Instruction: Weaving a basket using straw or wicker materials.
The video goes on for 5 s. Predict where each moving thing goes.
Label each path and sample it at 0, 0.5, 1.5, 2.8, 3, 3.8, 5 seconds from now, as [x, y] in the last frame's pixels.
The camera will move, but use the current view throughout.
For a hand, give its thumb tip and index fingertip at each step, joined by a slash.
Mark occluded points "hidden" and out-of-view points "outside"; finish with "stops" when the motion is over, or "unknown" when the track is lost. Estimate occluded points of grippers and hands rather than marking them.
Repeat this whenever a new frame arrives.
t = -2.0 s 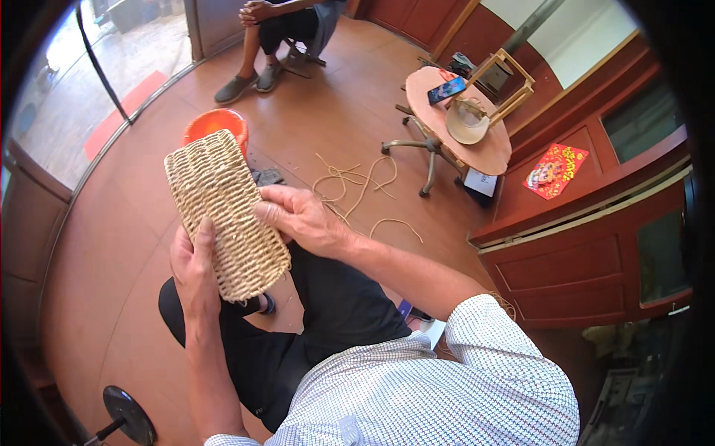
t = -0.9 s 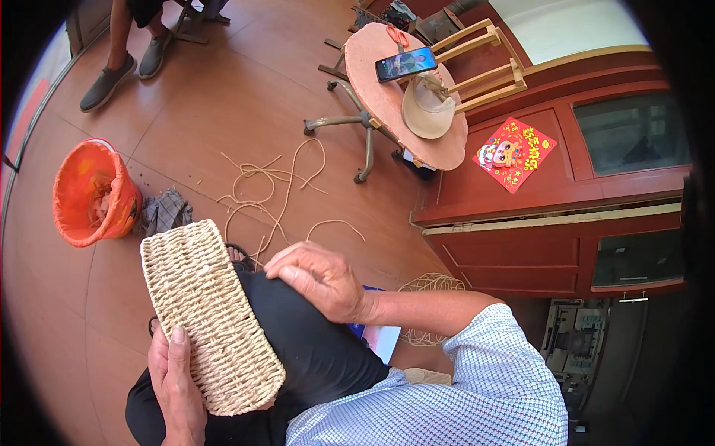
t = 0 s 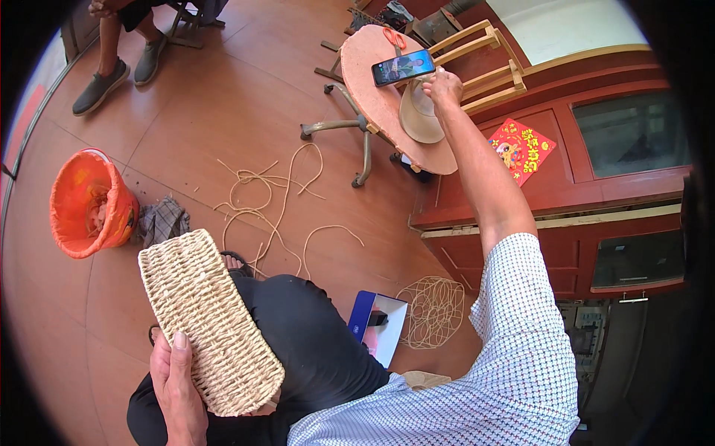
smartphone: [403, 68] [403, 69] [334, 151] [346, 196] [358, 157] [418, 72] [409, 69]
left hand: [176, 333]/[189, 314] [175, 334]/[188, 315] [176, 326]/[191, 309] [170, 327]/[184, 307] [167, 328]/[185, 307] [167, 333]/[187, 313] [165, 344]/[182, 324]
right hand: [437, 66]/[431, 74] [435, 64]/[427, 69] [379, 107]/[361, 116] [386, 129]/[361, 136] [387, 113]/[375, 121] [442, 66]/[434, 73] [440, 67]/[435, 75]

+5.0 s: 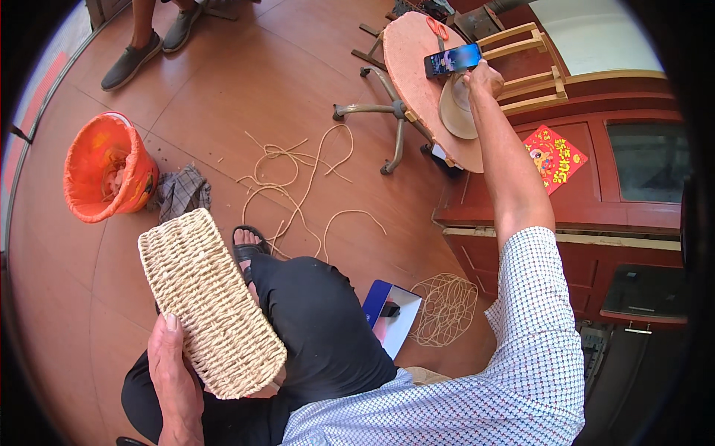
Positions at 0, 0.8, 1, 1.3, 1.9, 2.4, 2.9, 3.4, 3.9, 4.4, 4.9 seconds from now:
woven straw basket with wire frame: [212, 303] [184, 296] [168, 297] [161, 289] [146, 297] [120, 286] [142, 281] [148, 305] [121, 297] [100, 174] [106, 162]
left hand: [167, 315]/[188, 296] [129, 299]/[138, 282] [128, 287]/[136, 275] [115, 282]/[127, 266] [105, 299]/[117, 282] [85, 286]/[99, 273] [108, 281]/[110, 259] [109, 314]/[119, 291] [102, 301]/[105, 286] [124, 205]/[115, 203] [142, 203]/[134, 199]
right hand: [483, 63]/[477, 70] [401, 299]/[394, 300] [359, 341]/[353, 342] [376, 325]/[373, 322] [396, 316]/[402, 312] [388, 319]/[398, 311] [405, 318]/[410, 314] [403, 305]/[409, 297] [381, 315]/[379, 309] [372, 331]/[370, 328] [380, 322]/[374, 321]

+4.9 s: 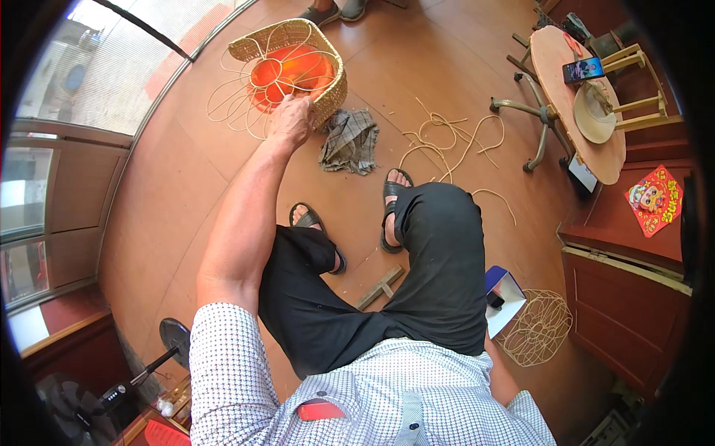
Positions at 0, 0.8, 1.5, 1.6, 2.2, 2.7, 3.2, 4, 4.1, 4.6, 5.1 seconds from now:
woven straw basket with wire frame: [287, 76] [279, 84] stops
straw strand: [437, 153] [437, 153] [437, 153] [437, 153] [451, 186] [458, 193] [453, 156] [387, 117] [385, 121] [389, 175] [357, 141]
left hand: [312, 114]/[306, 109] [280, 113]/[282, 105] [268, 109]/[261, 96] [260, 107]/[248, 97] [241, 107]/[238, 99] [241, 105]/[239, 99] [421, 154]/[427, 114] [208, 104]/[217, 113] [197, 109]/[205, 118] [278, 114]/[284, 106] [316, 139]/[316, 145]
right hand: [475, 311]/[469, 308] [451, 313]/[452, 309] [448, 281]/[446, 277] [445, 277]/[444, 273] [443, 223]/[445, 216] [463, 201]/[462, 200] [495, 171]/[480, 171] [520, 157]/[516, 153] [523, 161]/[516, 158] [444, 167]/[433, 171] [402, 148]/[396, 150]

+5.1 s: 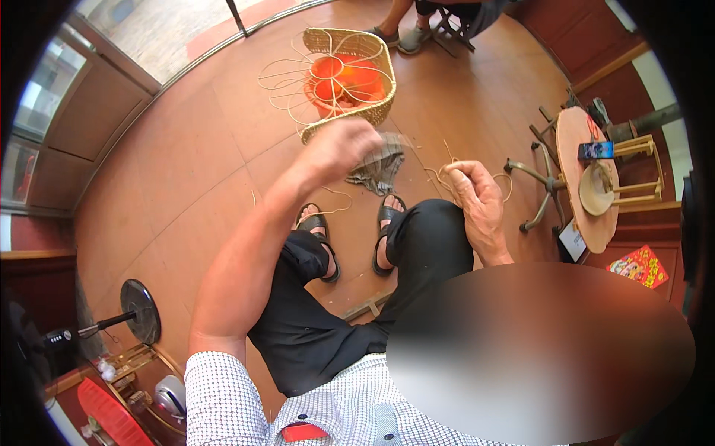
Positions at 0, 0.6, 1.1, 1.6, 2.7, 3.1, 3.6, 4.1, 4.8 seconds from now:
woven straw basket with wire frame: [341, 81] [339, 82] [337, 81] [338, 74] [342, 207] [331, 236] [342, 252] [340, 251] [339, 244]
straw strand: [408, 156] [313, 176] [310, 179] [296, 200] [212, 176] [211, 209] [223, 208] [227, 218] [289, 245]
left hand: [380, 140]/[374, 147] [297, 110]/[303, 117] [290, 109]/[294, 110] [282, 83]/[288, 85] [217, 183]/[231, 195] [221, 215]/[234, 223] [234, 216]/[250, 216] [238, 226]/[254, 226] [223, 273]/[230, 267]
right hand: [455, 171]/[448, 171] [462, 180]/[458, 179] [468, 180]/[464, 178] [466, 184]/[462, 181] [393, 249]/[403, 221] [362, 291]/[360, 277] [372, 291]/[367, 277] [366, 295]/[360, 285] [365, 295]/[359, 279]

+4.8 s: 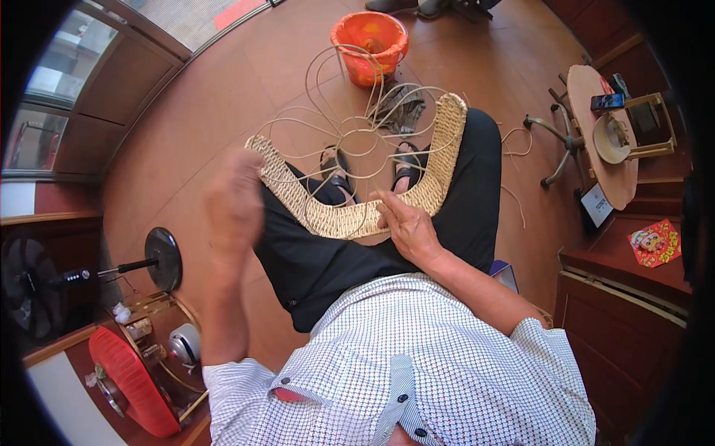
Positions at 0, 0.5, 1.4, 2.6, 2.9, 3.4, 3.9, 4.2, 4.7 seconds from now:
straw strand: [310, 147] [354, 167] [365, 146] [364, 132] [359, 139] [366, 118] [330, 110] [324, 124] [324, 121]
left hand: [245, 160]/[251, 159] [364, 157]/[361, 156] [368, 145]/[365, 136] [363, 129]/[359, 126] [359, 147]/[354, 145] [362, 107]/[357, 105] [353, 136]/[354, 118] [365, 160]/[342, 128] [380, 155]/[350, 121]
right hand: [380, 207]/[375, 192] [405, 159]/[406, 136] [379, 132]/[376, 127] [376, 124]/[372, 123] [374, 124]/[375, 120] [374, 125]/[375, 119] [368, 120]/[370, 118] [373, 127]/[370, 128] [379, 137]/[378, 139]

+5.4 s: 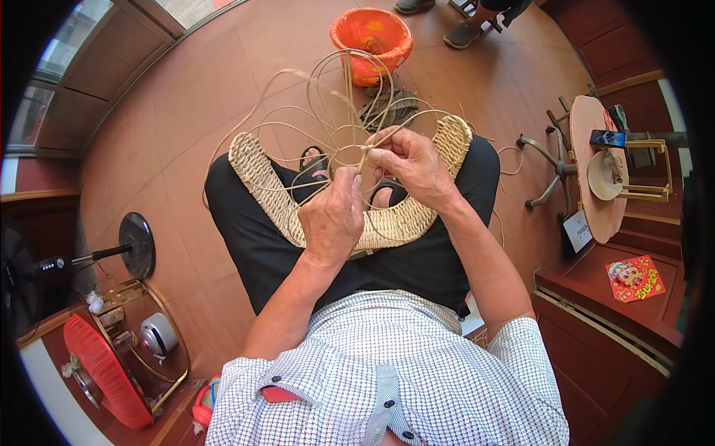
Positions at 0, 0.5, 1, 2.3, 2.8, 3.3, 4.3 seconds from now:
straw strand: [313, 80] [365, 178] [312, 212] [442, 289] [433, 263] [401, 256] [221, 176]
left hand: [357, 178]/[353, 175] [359, 203]/[357, 204] [286, 251]/[294, 259] [342, 221]/[368, 215] [376, 156]/[373, 136] [349, 168]/[343, 189] [47, 257]/[76, 282]
right hand: [372, 153]/[369, 146] [378, 157]/[396, 137] [370, 152]/[375, 137] [370, 145]/[369, 133] [381, 153]/[369, 135] [379, 149]/[377, 137] [367, 147]/[370, 141]

